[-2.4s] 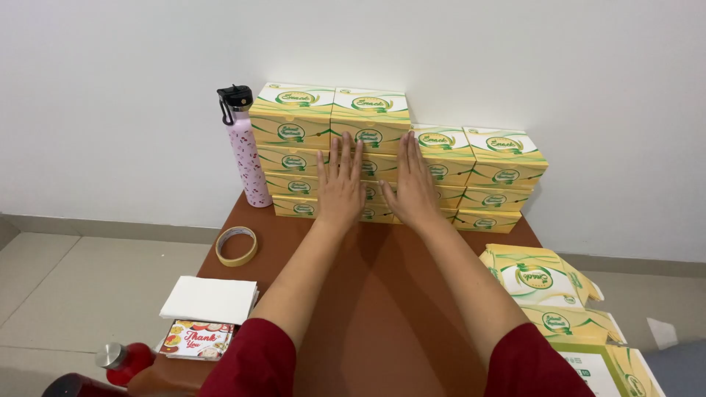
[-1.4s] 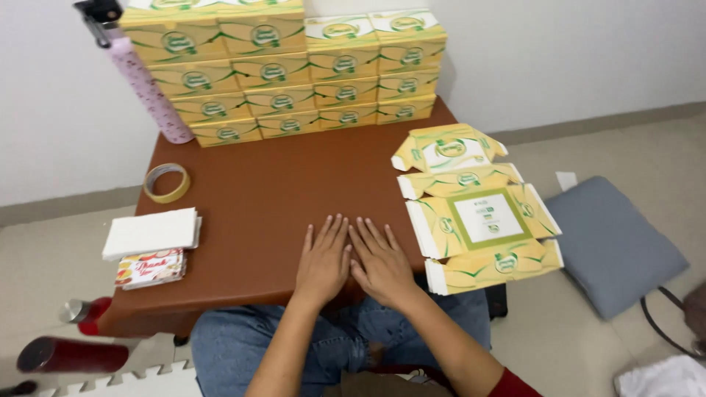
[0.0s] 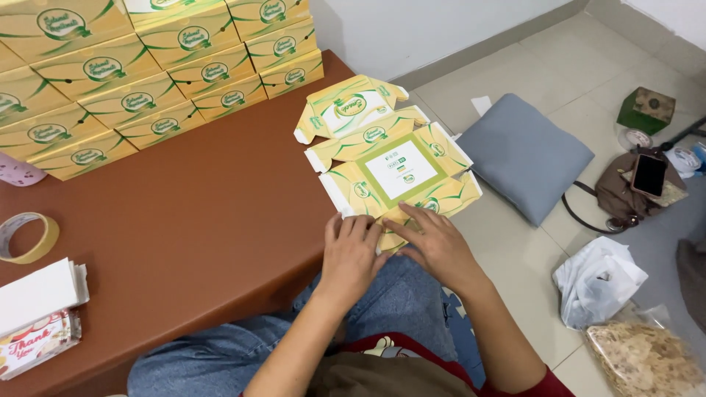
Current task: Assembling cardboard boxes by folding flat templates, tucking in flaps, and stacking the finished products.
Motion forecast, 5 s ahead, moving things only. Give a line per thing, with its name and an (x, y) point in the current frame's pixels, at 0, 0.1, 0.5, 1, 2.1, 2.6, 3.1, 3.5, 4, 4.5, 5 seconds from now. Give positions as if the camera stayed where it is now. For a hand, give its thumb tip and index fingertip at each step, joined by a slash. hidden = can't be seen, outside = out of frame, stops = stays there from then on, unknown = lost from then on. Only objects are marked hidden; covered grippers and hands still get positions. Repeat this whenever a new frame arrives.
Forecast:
yellow and white cardboard snack box template: (390, 163) (387, 163) (391, 142) (329, 98) (222, 224) (221, 219) (217, 221) (237, 246) (226, 249) (226, 244) (235, 238)
left hand: (386, 258)/(379, 229) (391, 252)/(382, 225) (368, 259)/(361, 226) (332, 287)/(272, 245) (191, 300)/(157, 297) (160, 305)/(157, 294) (186, 311)/(173, 284) (180, 361)/(194, 321) (139, 316)/(119, 304) (150, 298)/(136, 294) (171, 306)/(140, 296)
right hand: (399, 251)/(385, 223) (401, 249)/(386, 222) (444, 192)/(435, 178) (443, 141)/(433, 143) (270, 292)/(257, 253) (187, 336)/(187, 280) (261, 266)/(264, 227) (324, 286)/(292, 255) (287, 245)/(304, 197) (245, 266)/(234, 241) (179, 277)/(169, 253)

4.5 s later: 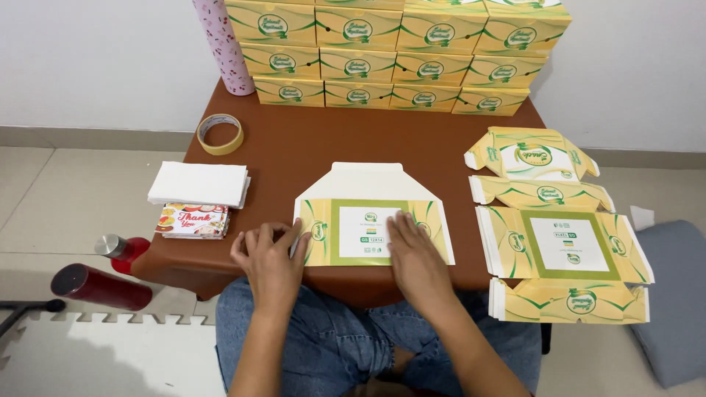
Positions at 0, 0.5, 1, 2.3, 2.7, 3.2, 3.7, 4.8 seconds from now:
yellow and white cardboard snack box template: (371, 221) (380, 219) (370, 218) (364, 219) (369, 220) (386, 220) (348, 228) (343, 228)
left hand: (309, 233)/(301, 225) (322, 248)/(304, 228) (313, 235)/(291, 207) (367, 222)/(342, 199) (367, 220)/(343, 197) (382, 228)/(375, 225) (323, 251)/(311, 223) (316, 245)/(313, 222)
right hand: (391, 246)/(388, 221) (337, 228)/(335, 206) (407, 248)/(426, 219) (383, 197)/(403, 175) (414, 266)/(425, 239) (432, 237)/(445, 227) (386, 240)/(381, 210) (345, 258)/(357, 185)

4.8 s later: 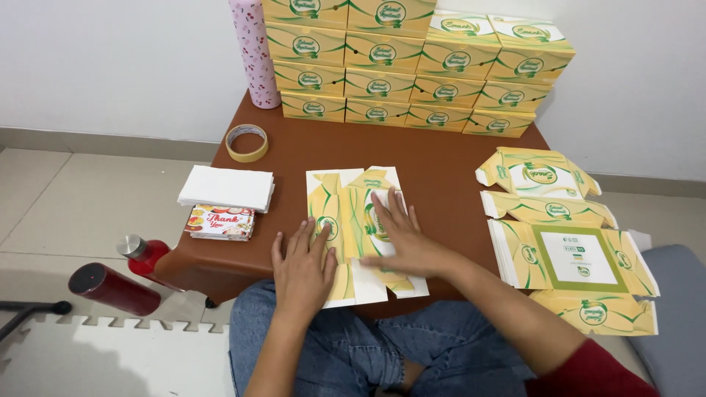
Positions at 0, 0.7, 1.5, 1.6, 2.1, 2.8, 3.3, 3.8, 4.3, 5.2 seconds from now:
yellow and white cardboard snack box template: (359, 234) (388, 181) (396, 186) (395, 184) (399, 177) (382, 182) (375, 182) (373, 180) stops
left hand: (332, 249)/(329, 227) (397, 280)/(389, 250) (349, 266)/(362, 255) (350, 271)/(362, 259) (399, 241)/(391, 217) (410, 243)/(390, 215) (410, 244)/(401, 197) (412, 243)/(403, 217) (411, 242)/(402, 218) (409, 239)/(396, 215)
right hand: (361, 262)/(373, 193) (442, 156)/(449, 140) (471, 258)/(463, 243) (467, 270)/(461, 254) (430, 284)/(427, 256) (420, 242)/(431, 232) (427, 248)/(412, 226) (420, 190)/(405, 179) (419, 181)/(443, 159) (389, 176)/(395, 159)

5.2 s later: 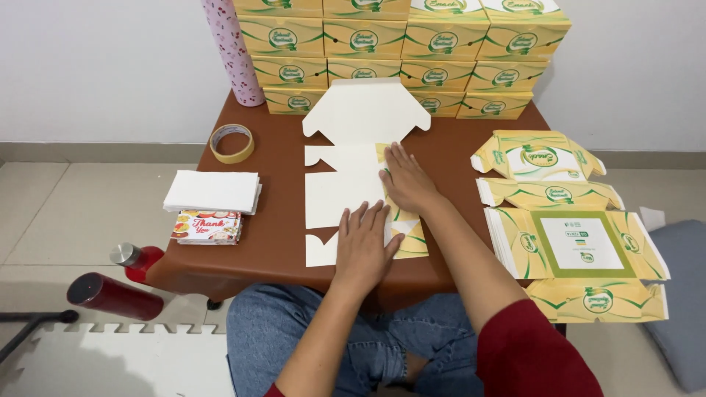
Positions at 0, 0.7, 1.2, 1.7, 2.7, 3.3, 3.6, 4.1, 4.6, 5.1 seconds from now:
yellow and white cardboard snack box template: (359, 174) (361, 182) (371, 176) (370, 172) (376, 173) (379, 171) (378, 170) (380, 188) (378, 210) (374, 210)
left hand: (403, 235)/(388, 209) (339, 266)/(287, 246) (400, 300)/(369, 249) (355, 244)/(348, 208) (372, 221)/(355, 198) (366, 191)/(360, 156) (373, 186)/(346, 148) (365, 176)/(355, 150) (348, 178)/(323, 171) (345, 178)/(321, 161)
right hand: (381, 169)/(388, 151) (409, 267)/(407, 235) (412, 263)/(412, 231) (413, 259)/(409, 232) (412, 260)/(408, 233) (412, 260)/(408, 232) (410, 260)/(403, 232) (399, 282)/(394, 252) (449, 196)/(451, 183) (400, 175)/(424, 162)

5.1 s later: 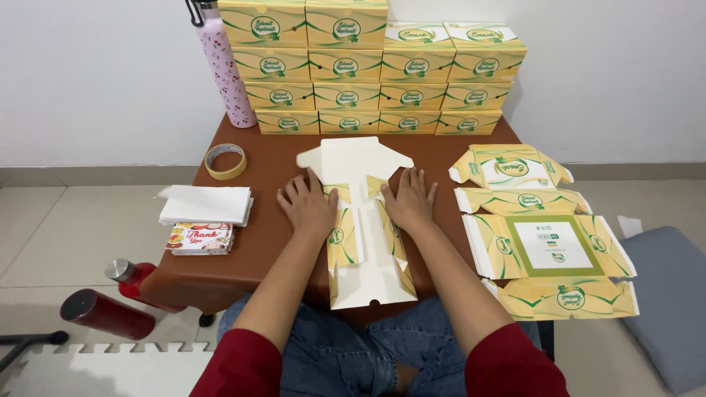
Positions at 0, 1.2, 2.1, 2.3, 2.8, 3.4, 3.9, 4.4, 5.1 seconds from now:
yellow and white cardboard snack box template: (362, 218) (365, 221) (372, 219) (359, 217) (357, 214) (350, 211) (338, 211) (352, 211) (364, 218)
left hand: (333, 189)/(310, 173) (342, 174)/(343, 157) (305, 201)/(292, 202) (290, 234)/(274, 221) (386, 244)/(388, 230) (386, 243)/(386, 246) (396, 249)/(401, 244) (377, 257)/(385, 266) (348, 284)/(344, 252)
right hand: (384, 185)/(407, 173) (367, 153)/(373, 145) (476, 220)/(476, 219) (458, 195)/(456, 194) (457, 264)/(449, 252) (426, 250)/(423, 250) (441, 231)/(421, 226) (464, 230)/(423, 229) (379, 286)/(358, 270)

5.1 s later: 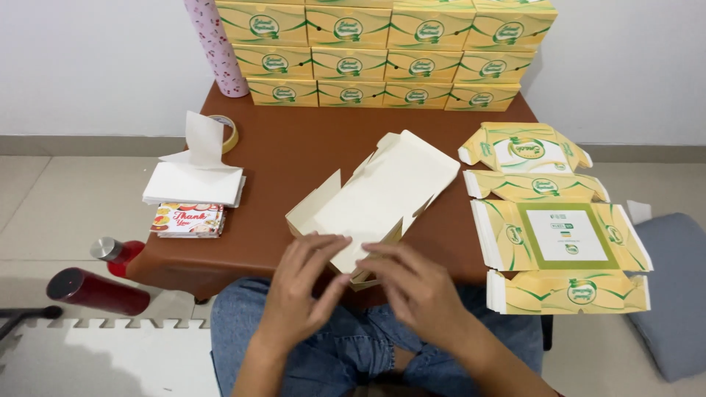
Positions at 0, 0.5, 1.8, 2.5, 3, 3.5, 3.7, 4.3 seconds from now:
yellow and white cardboard snack box template: (370, 204) (373, 202) (377, 198) (385, 185) (382, 188) (384, 188) (381, 188) (372, 200)
left hand: (349, 275)/(346, 240) (374, 281)/(377, 270) (373, 254)/(370, 253) (377, 256)/(372, 252) (377, 257)/(375, 254) (380, 257)/(379, 250) (381, 253)/(380, 252) (342, 247)/(350, 235)
right hand: (383, 278)/(361, 261) (396, 252)/(395, 251) (443, 232)/(431, 218) (424, 233)/(415, 224) (413, 240)/(399, 232) (413, 245)/(397, 238) (410, 249)/(389, 238) (382, 285)/(394, 257)

